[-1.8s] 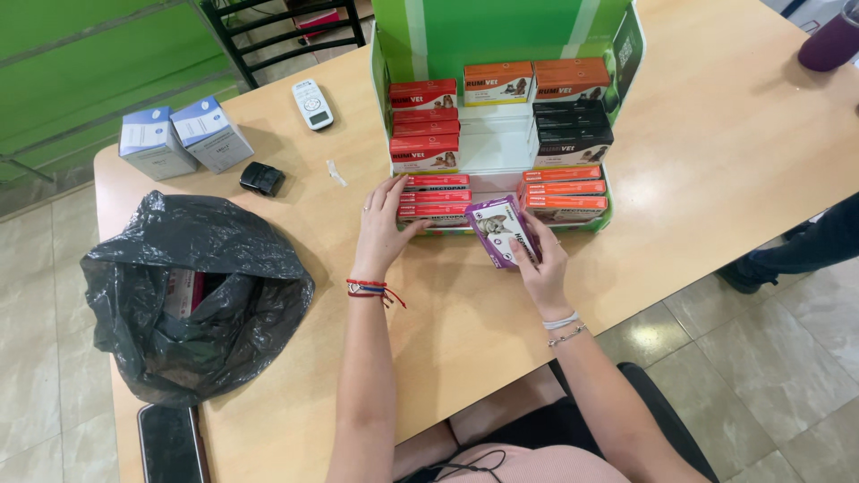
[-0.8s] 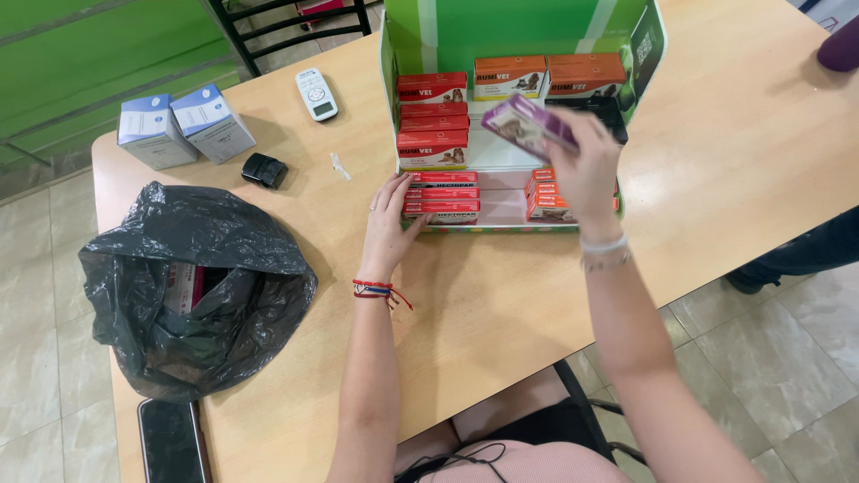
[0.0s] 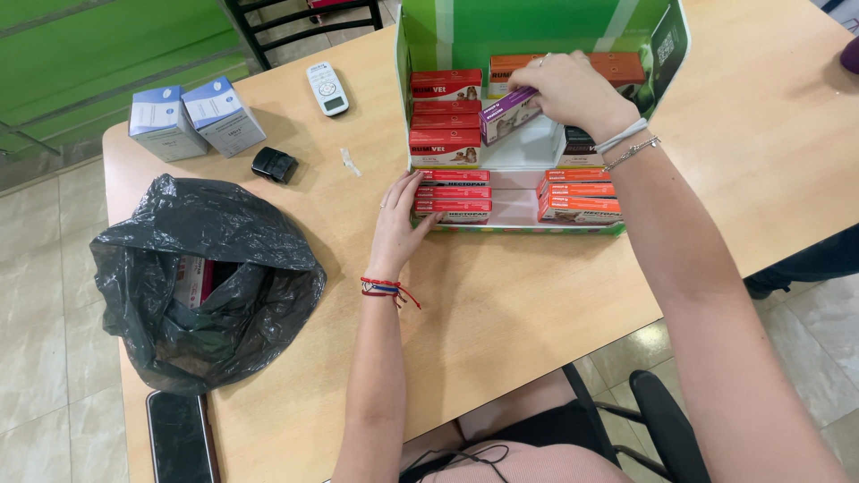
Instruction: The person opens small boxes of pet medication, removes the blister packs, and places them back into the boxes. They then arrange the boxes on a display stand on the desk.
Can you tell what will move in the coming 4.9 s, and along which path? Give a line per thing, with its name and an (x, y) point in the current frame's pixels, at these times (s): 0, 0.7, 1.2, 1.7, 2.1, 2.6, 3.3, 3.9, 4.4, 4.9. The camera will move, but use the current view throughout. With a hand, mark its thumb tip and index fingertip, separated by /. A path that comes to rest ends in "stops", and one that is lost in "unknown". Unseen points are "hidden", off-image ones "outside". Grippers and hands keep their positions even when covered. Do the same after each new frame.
purple and white Hectopar boxes: (511, 114) (516, 136) (522, 136) (522, 164) stops
pink and white Hectopar box: (195, 280) (195, 280) (195, 280) (195, 280) (195, 280) hidden hidden (148, 294) (294, 358) (390, 356)
left hand: (440, 210)/(423, 172) (441, 208)/(423, 171) (442, 210)/(422, 171) (390, 256)/(356, 213) (351, 343)/(323, 321) (207, 281)/(213, 264) (187, 291)/(174, 278) (170, 282)/(157, 276) (293, 336)/(285, 318) (412, 367)/(330, 357)
right hand: (537, 98)/(513, 89) (522, 134)/(536, 124) (567, 154)/(547, 106) (532, 209)/(532, 142) (446, 335)/(435, 302) (409, 395)/(391, 375) (398, 389)/(381, 369) (401, 386)/(383, 368) (398, 378)/(389, 349) (436, 341)/(433, 311)

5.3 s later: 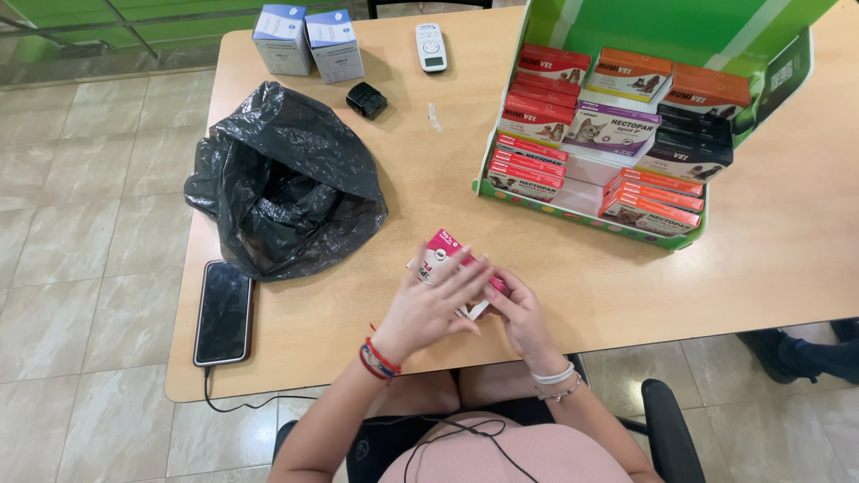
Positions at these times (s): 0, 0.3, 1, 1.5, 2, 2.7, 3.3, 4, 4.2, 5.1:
pink and white Hectopar box: (454, 268) (466, 272) (488, 298) (440, 243) (453, 230) (455, 236) (445, 244) (442, 242) (431, 248) (428, 261)
left hand: (484, 340)/(495, 270) (415, 268)/(405, 209) (469, 328)/(477, 301) (441, 269)/(453, 265) (413, 244)/(403, 231) (427, 255)/(416, 238) (420, 250)/(416, 250) (431, 262)/(418, 254) (431, 269)/(408, 256) (432, 266)/(419, 244)
right hand: (488, 289)/(483, 266) (487, 299)/(492, 271) (514, 295)/(531, 260) (467, 277)/(475, 246) (484, 234)/(487, 208) (485, 238)/(484, 217) (476, 239)/(471, 214) (475, 243)/(489, 228) (465, 257)/(480, 237) (453, 268)/(463, 254)

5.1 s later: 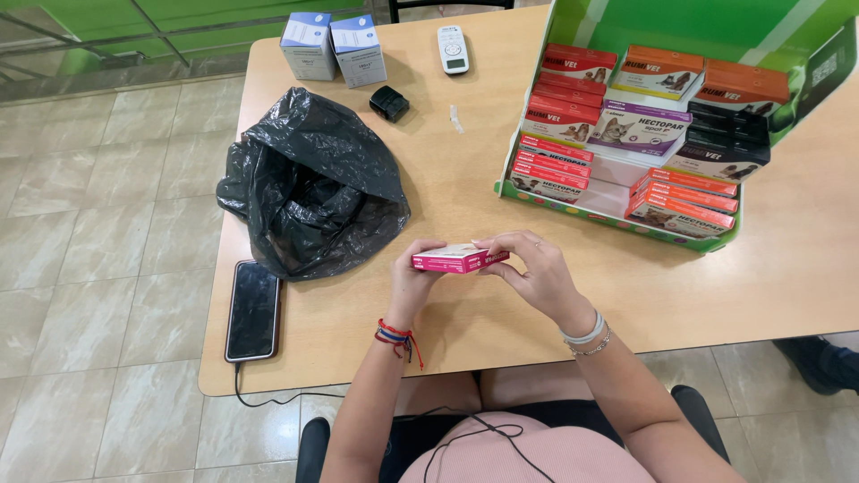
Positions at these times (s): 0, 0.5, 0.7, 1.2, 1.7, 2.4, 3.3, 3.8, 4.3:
pink and white Hectopar box: (458, 259) (460, 258) (460, 257) (469, 257) (466, 257) (475, 258) (488, 260) (487, 262) (479, 260)
left hand: (457, 266)/(445, 244) (457, 265)/(446, 245) (457, 264)/(444, 245) (471, 274)/(464, 257) (463, 269)/(457, 248) (478, 280)/(460, 283) (471, 271)/(456, 229) (462, 236)/(463, 241) (453, 239)/(468, 229)
right hand: (480, 268)/(490, 253) (480, 266)/(489, 249) (480, 262)/(484, 245) (492, 254)/(491, 239) (491, 253)/(494, 262) (483, 276)/(477, 267) (504, 276)/(501, 283) (504, 288)/(501, 290) (482, 296)/(491, 283)

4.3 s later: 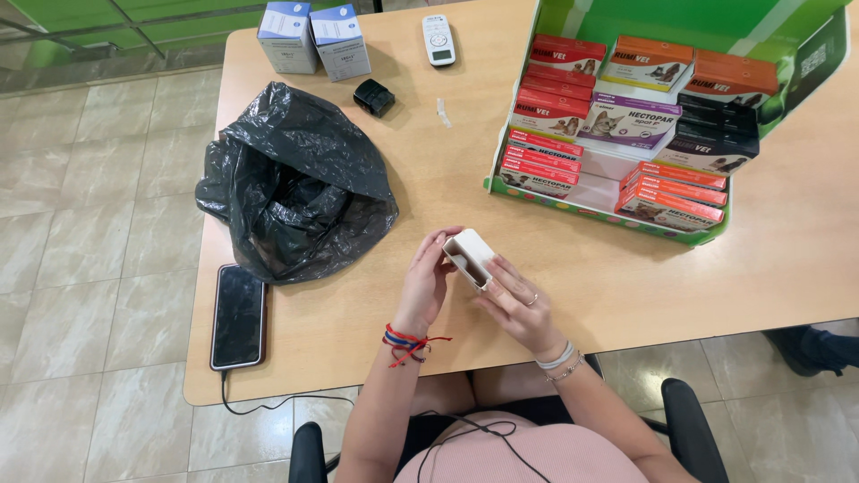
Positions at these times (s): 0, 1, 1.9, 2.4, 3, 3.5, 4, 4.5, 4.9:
pink and white Hectopar box: (470, 259) (447, 282) (441, 266) (517, 263) (523, 246) (518, 266) stops
white plastic blister tray: hidden hidden (529, 260) (614, 262) (547, 269) (497, 268) (436, 258) (421, 276) (428, 278)
small pink pipette: hidden hidden (546, 263) (631, 268) (564, 272) (514, 270) (504, 258) (469, 283) (469, 280)
left hand: (443, 237)/(458, 227) (420, 314)/(439, 253) (424, 300)/(425, 226) (490, 265)/(511, 266) (514, 286)/(497, 249) (475, 275)/(474, 276) (409, 251)/(412, 252) (406, 259)/(401, 251) (411, 261)/(401, 245)
right hand: (473, 296)/(482, 283) (513, 256)/(480, 252) (556, 259)/(554, 254) (648, 270)/(645, 265) (581, 267)/(572, 256) (528, 262)/(523, 257) (517, 249)/(523, 246) (474, 288)/(477, 285) (473, 289)/(475, 293)

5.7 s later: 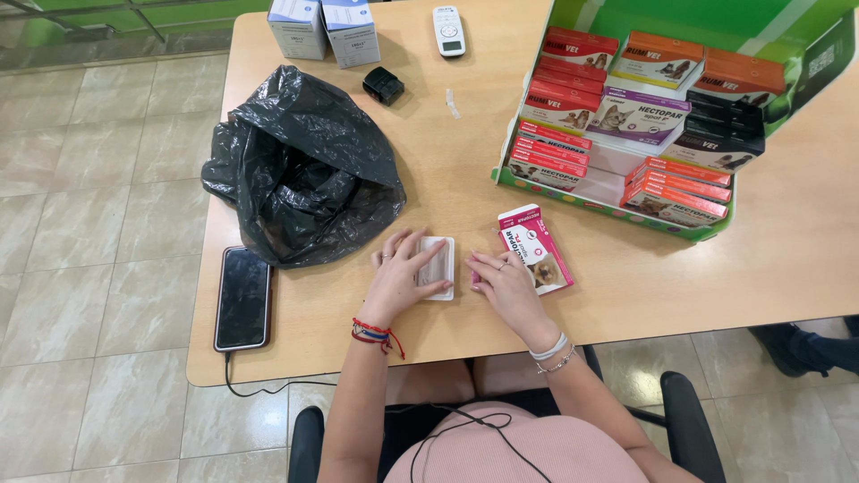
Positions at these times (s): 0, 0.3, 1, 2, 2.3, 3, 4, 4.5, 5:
left hand: (450, 287)/(446, 245) (451, 287)/(443, 240) (450, 283)/(439, 237) (406, 249)/(388, 225) (404, 252)/(390, 228) (451, 292)/(423, 237) (443, 302)/(414, 221) (447, 324)/(422, 236) (440, 320)/(404, 235)
right hand: (472, 284)/(466, 263) (498, 266)/(493, 245) (518, 265)/(521, 244) unknown

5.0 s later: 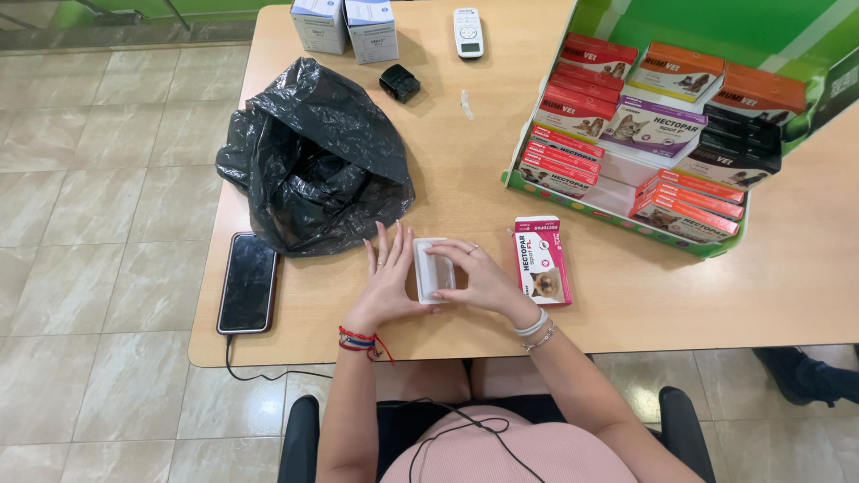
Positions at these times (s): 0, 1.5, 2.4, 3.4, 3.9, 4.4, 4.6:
small pink pipette: (479, 272) (479, 272) (479, 272) (471, 245) (433, 273) (444, 265) (452, 260)
left hand: (442, 317)/(412, 231) (446, 317)/(443, 224) (440, 298)/(423, 204) (405, 322)/(405, 229) (412, 321)/(408, 232) (400, 285)/(425, 233) (407, 275)/(429, 239)
right hand: (434, 298)/(426, 252) (533, 293)/(551, 255) (503, 285)/(519, 250) (466, 273)/(494, 228) (434, 296)/(440, 242) (513, 267)/(556, 227) (518, 276)/(553, 236)

